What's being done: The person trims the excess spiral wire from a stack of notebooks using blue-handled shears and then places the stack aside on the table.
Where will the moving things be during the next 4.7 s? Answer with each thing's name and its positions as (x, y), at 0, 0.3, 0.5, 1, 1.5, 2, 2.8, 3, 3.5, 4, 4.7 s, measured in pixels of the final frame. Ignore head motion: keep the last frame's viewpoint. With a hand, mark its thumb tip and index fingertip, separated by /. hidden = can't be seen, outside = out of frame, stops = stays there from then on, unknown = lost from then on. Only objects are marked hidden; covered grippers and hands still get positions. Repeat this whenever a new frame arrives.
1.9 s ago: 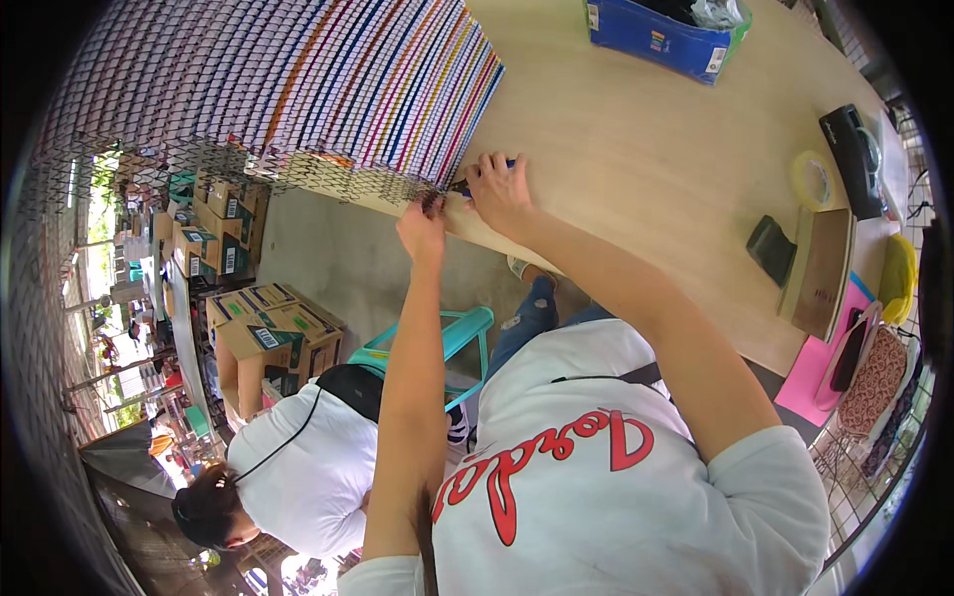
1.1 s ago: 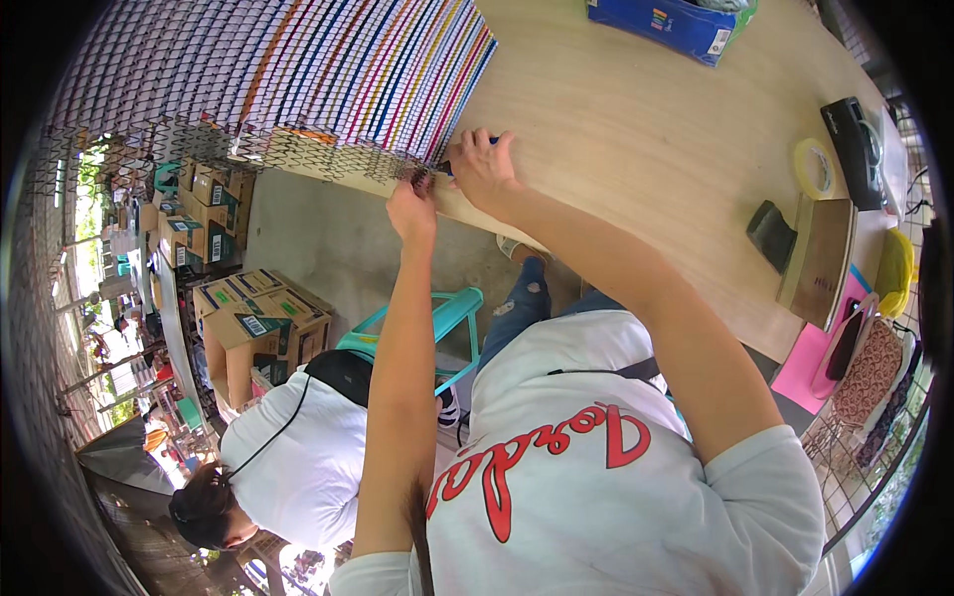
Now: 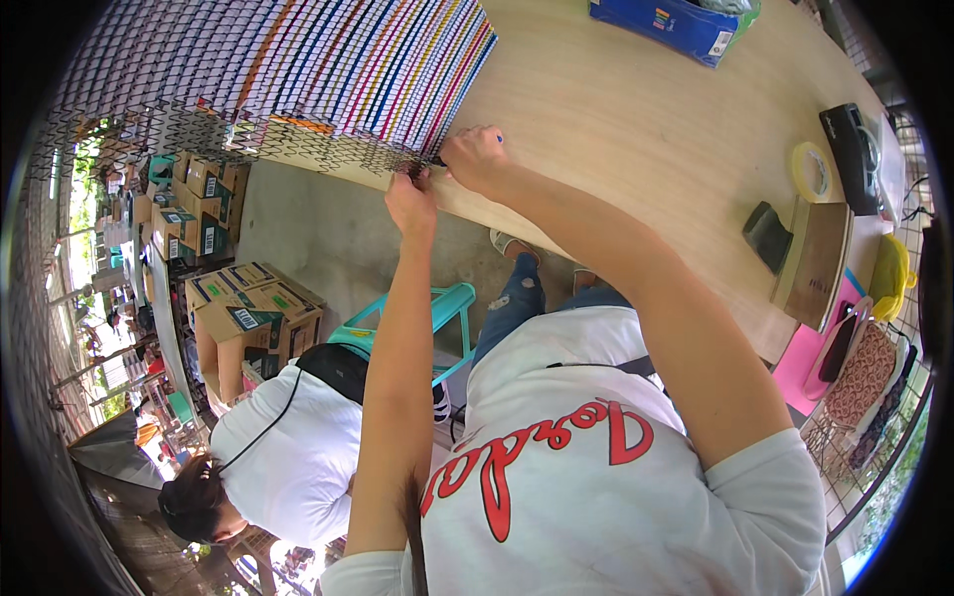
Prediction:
right hand: (456, 172)/(464, 162) (463, 169)/(463, 157) (463, 173)/(469, 142) (454, 170)/(462, 139) (452, 172)/(464, 156) (456, 170)/(458, 140) (449, 170)/(452, 141) (451, 168)/(454, 141) (453, 170)/(462, 155) (455, 162)/(451, 134) (461, 155)/(460, 149)

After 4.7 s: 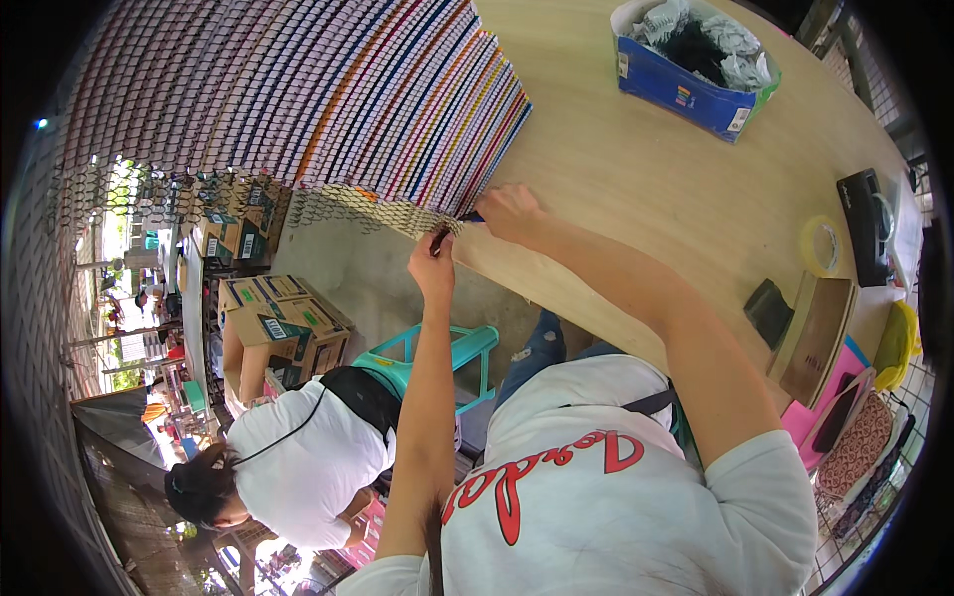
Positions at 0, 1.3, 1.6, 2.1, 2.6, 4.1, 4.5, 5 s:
blue-handled shears: (474, 216) (468, 215) (482, 207) (612, 200) (485, 214) (468, 209) stops
left hand: (447, 238)/(442, 231) (446, 237)/(440, 231) (450, 245)/(445, 238) (683, 57)/(645, 18) (453, 239)/(435, 233) (441, 230)/(439, 232) stops
right hand: (490, 219)/(489, 213) (479, 223)/(483, 211) (493, 214)/(499, 204) (597, 206)/(601, 204) (509, 218)/(499, 196) (484, 207)/(475, 189) (483, 209)/(478, 190) (483, 209)/(485, 204)

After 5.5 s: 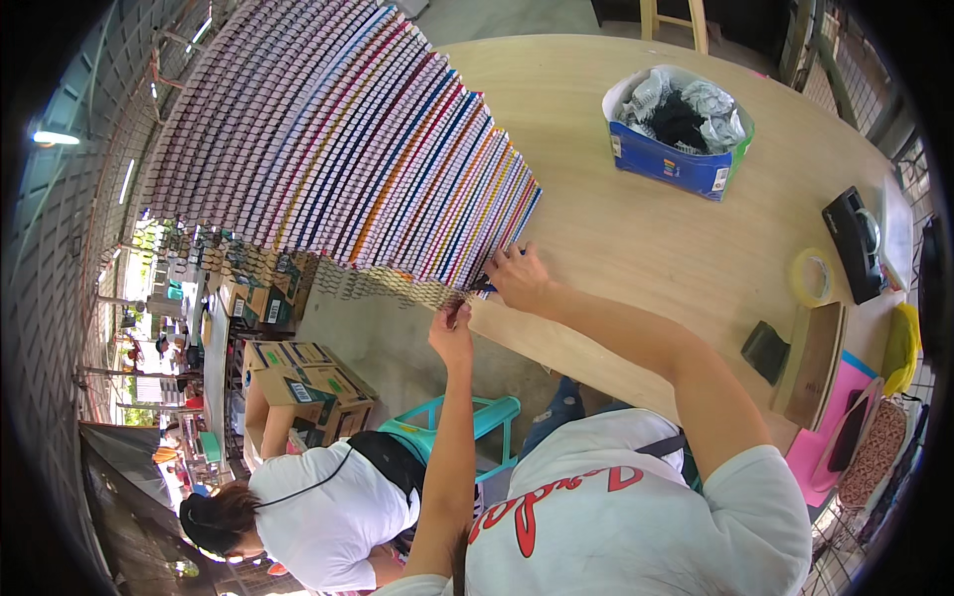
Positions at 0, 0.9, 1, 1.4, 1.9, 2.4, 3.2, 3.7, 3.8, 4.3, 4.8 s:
blue-handled shears: (487, 283) (488, 279) (488, 279) (485, 282) (487, 278) (481, 279) (484, 279) (480, 280) (481, 280) (592, 263) (496, 280)
bunch of spiral wire offcuts: (453, 313) (451, 312) (451, 312) (451, 312) (449, 311) (448, 308) (446, 309) (445, 308) (445, 308) (595, 110) hidden
left hand: (464, 303)/(460, 306) (465, 305)/(459, 300) (465, 305)/(459, 300) (464, 303)/(457, 298) (462, 303)/(456, 297) (459, 302)/(451, 296) (460, 306)/(451, 298) (456, 303)/(450, 297) (457, 303)/(453, 297) (621, 125)/(602, 110) (457, 307)/(437, 301)
right hand: (499, 284)/(497, 266) (501, 276)/(499, 265) (501, 277)/(497, 265) (499, 280)/(497, 267) (501, 276)/(494, 261) (499, 278)/(497, 270) (496, 283)/(491, 259) (496, 276)/(497, 271) (499, 276)/(501, 274) (577, 267)/(580, 272) (509, 287)/(500, 264)

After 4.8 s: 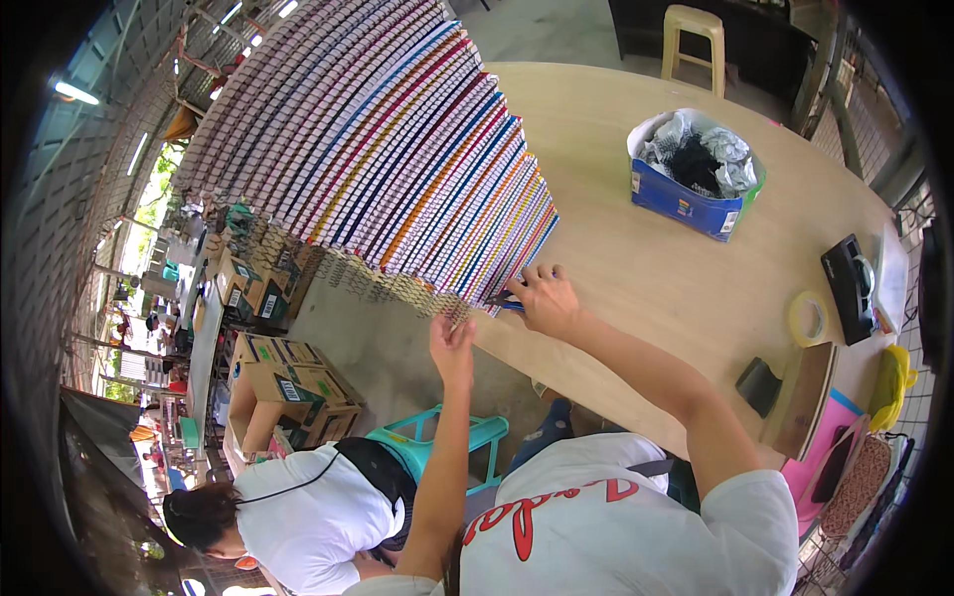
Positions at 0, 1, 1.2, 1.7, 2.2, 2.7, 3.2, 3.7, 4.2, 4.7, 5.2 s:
blue-handled shears: (508, 299) (498, 293) (497, 292) (490, 296) (495, 293) (492, 293) (490, 290) (491, 290) (487, 289) stops
left hand: (468, 322)/(448, 313) (466, 312)/(459, 307) (465, 315)/(458, 306) (461, 316)/(456, 310) (461, 315)/(455, 309) (457, 312)/(450, 304) (457, 311)/(451, 304) (456, 312)/(450, 303) (457, 308)/(451, 299) stops
right hand: (520, 307)/(514, 285) (512, 295)/(509, 284) (510, 298)/(504, 276) (507, 303)/(502, 280) (510, 298)/(503, 277) (511, 298)/(504, 286) (505, 295)/(495, 273) (510, 295)/(501, 279) (500, 288)/(496, 277) (497, 282)/(493, 266) (499, 281)/(495, 265)

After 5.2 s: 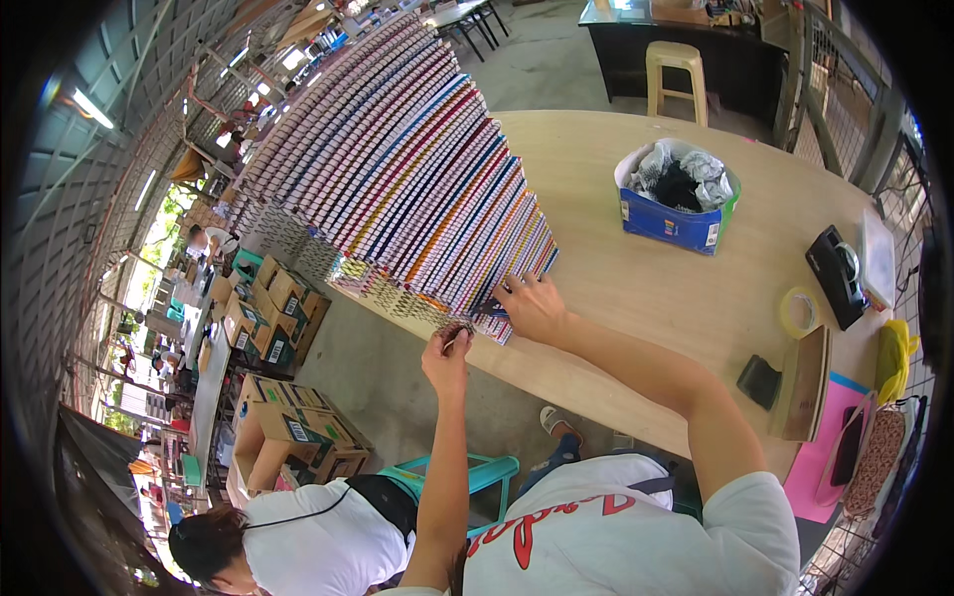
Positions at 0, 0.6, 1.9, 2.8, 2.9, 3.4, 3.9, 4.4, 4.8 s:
blue-handled shears: (493, 308) (491, 309) (687, 286) (479, 311) (478, 311) (478, 311) (472, 309) (478, 304) (476, 300)
left hand: (463, 332)/(458, 328) (459, 330)/(453, 324) (610, 205)/(607, 198) (444, 324)/(439, 319) stops
right hand: (507, 306)/(503, 292) (504, 310)/(503, 304) (664, 277)/(672, 285) (498, 320)/(486, 292) (495, 317)/(484, 293) (494, 313)/(489, 300) (487, 301)/(483, 291) (499, 306)/(489, 292) (494, 299)/(486, 284)

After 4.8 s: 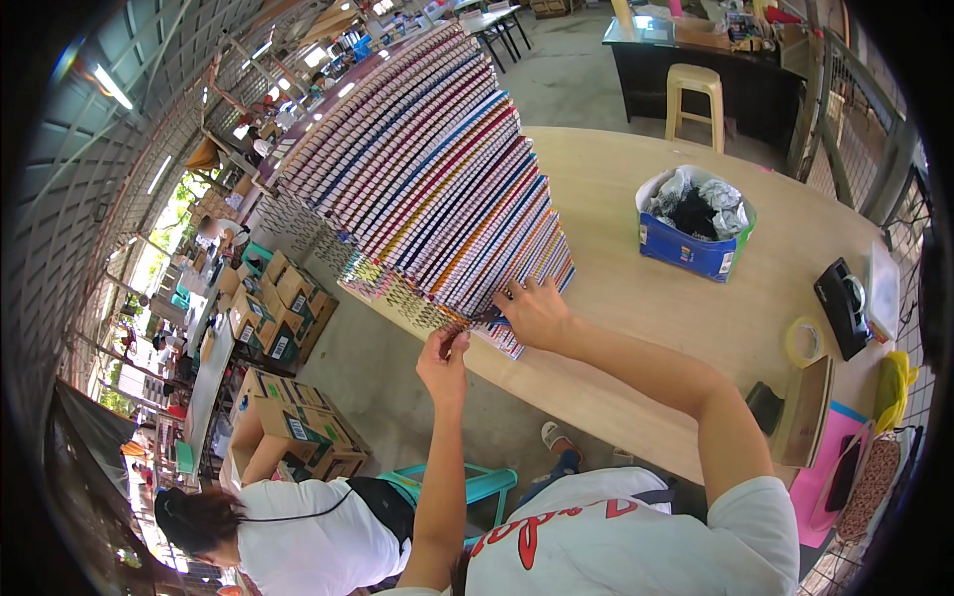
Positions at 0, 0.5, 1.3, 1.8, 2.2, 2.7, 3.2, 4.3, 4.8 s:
blue-handled shears: (495, 314) (495, 313) (500, 306) (493, 307) (496, 306) (491, 306) (485, 304) stops
bunch of spiral wire offcuts: (447, 343) (446, 341) (447, 341) (447, 341) (447, 339) (440, 336) (441, 336) (435, 330) (434, 328)
right hand: (512, 314)/(505, 299) (513, 319)/(505, 299) (515, 314)/(507, 291) (509, 316)/(504, 295) (518, 310)/(507, 294) (511, 308)/(509, 299) (501, 309)/(498, 287) (503, 298)/(499, 283) (500, 305)/(493, 281)

